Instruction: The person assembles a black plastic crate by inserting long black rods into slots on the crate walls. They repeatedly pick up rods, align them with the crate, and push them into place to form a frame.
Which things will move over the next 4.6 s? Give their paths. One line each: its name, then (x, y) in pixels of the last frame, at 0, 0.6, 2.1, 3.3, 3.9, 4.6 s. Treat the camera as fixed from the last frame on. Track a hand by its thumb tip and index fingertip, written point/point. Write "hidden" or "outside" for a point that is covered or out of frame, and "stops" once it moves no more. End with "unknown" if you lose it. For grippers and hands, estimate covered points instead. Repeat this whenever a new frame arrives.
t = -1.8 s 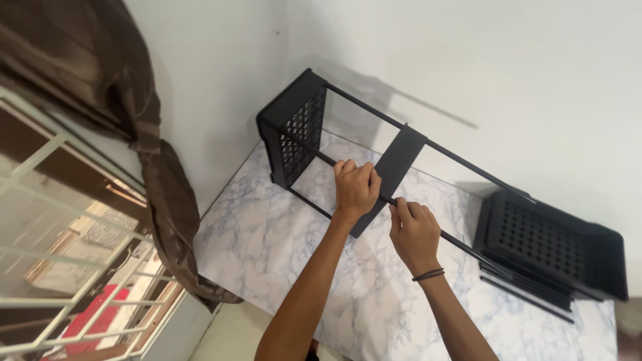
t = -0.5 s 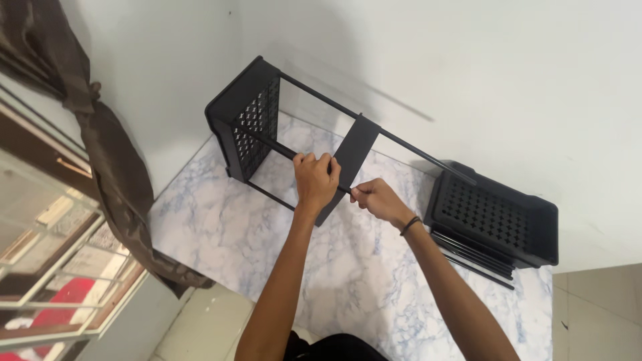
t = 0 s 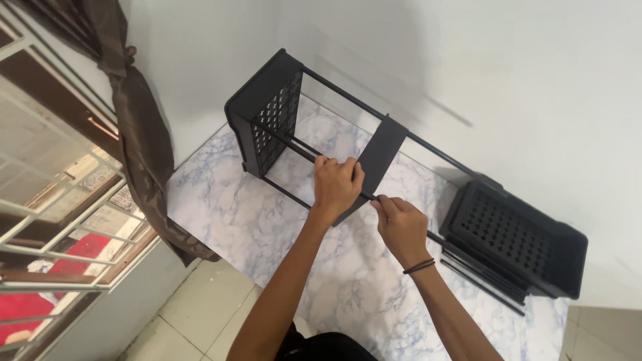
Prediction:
black plastic basket rack frame: (316, 140) (306, 139) (310, 180) (319, 158) (329, 167) (323, 164)
long black rod: (426, 233) (407, 227) (427, 265) (438, 266) (437, 275) (431, 275)
left hand: (359, 162)/(354, 172) (349, 165)/(343, 175) (358, 196)/(351, 208) (357, 195)/(355, 200) (363, 198)/(356, 208) (366, 203)/(359, 204)
right hand: (373, 200)/(379, 197) (370, 198)/(372, 215) (374, 228)/(376, 239) (377, 228)/(379, 246) (376, 238)/(386, 233) (374, 234)/(384, 233)

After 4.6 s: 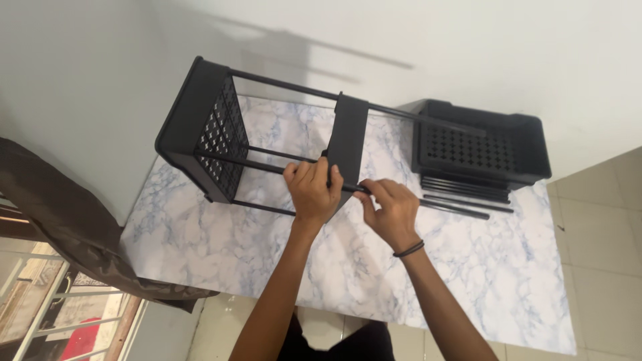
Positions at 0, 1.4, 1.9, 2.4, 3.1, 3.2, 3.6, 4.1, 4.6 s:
black plastic basket rack frame: (276, 145) (273, 142) (278, 152) (283, 176) (267, 166) (266, 167) (270, 163) (269, 158) (279, 165)
long black rod: (423, 203) (419, 206) (393, 152) (402, 126) (395, 113) stops
long black rod: (468, 204) (468, 204) (468, 204) (468, 204) (468, 204) (468, 204) (468, 204) (484, 257) (471, 255)
left hand: (335, 164)/(329, 168) (329, 226)/(314, 202) (326, 225)/(322, 221) (334, 227)/(319, 233) (320, 205)/(306, 217) (318, 203)/(309, 214) (323, 198)/(313, 207) (321, 187)/(314, 179) (313, 209)/(303, 220)
right hand: (355, 190)/(364, 184) (350, 190)/(356, 187) (367, 152)/(372, 142) (376, 127)/(375, 115) (427, 227)/(430, 207) (437, 229)/(444, 208) (437, 234)/(445, 216) (443, 260)/(452, 245) (420, 254)/(420, 244)

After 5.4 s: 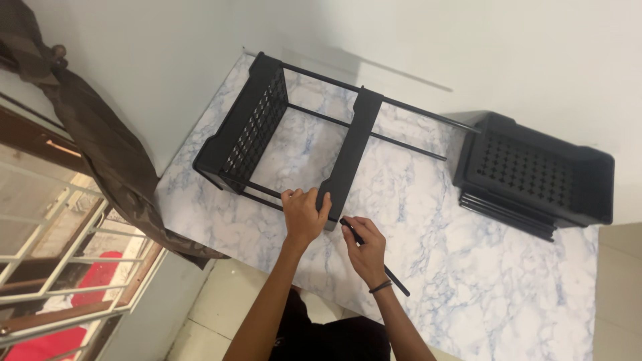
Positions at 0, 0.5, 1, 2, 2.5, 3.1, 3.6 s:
long black rod: (375, 257) (408, 243) (395, 246) (386, 232) (396, 246) (394, 247) (384, 243)
left hand: (328, 194)/(318, 204) (327, 194)/(319, 202) (324, 195)/(317, 206) (324, 208)/(313, 213) (331, 202)/(321, 203) (327, 186)/(316, 196) (326, 188)/(320, 200)
right hand: (344, 227)/(345, 217) (344, 225)/(346, 220) (345, 230)/(347, 222) (339, 227)/(342, 222) (350, 222)/(349, 229) (337, 219)/(341, 223) (339, 224)/(343, 218)

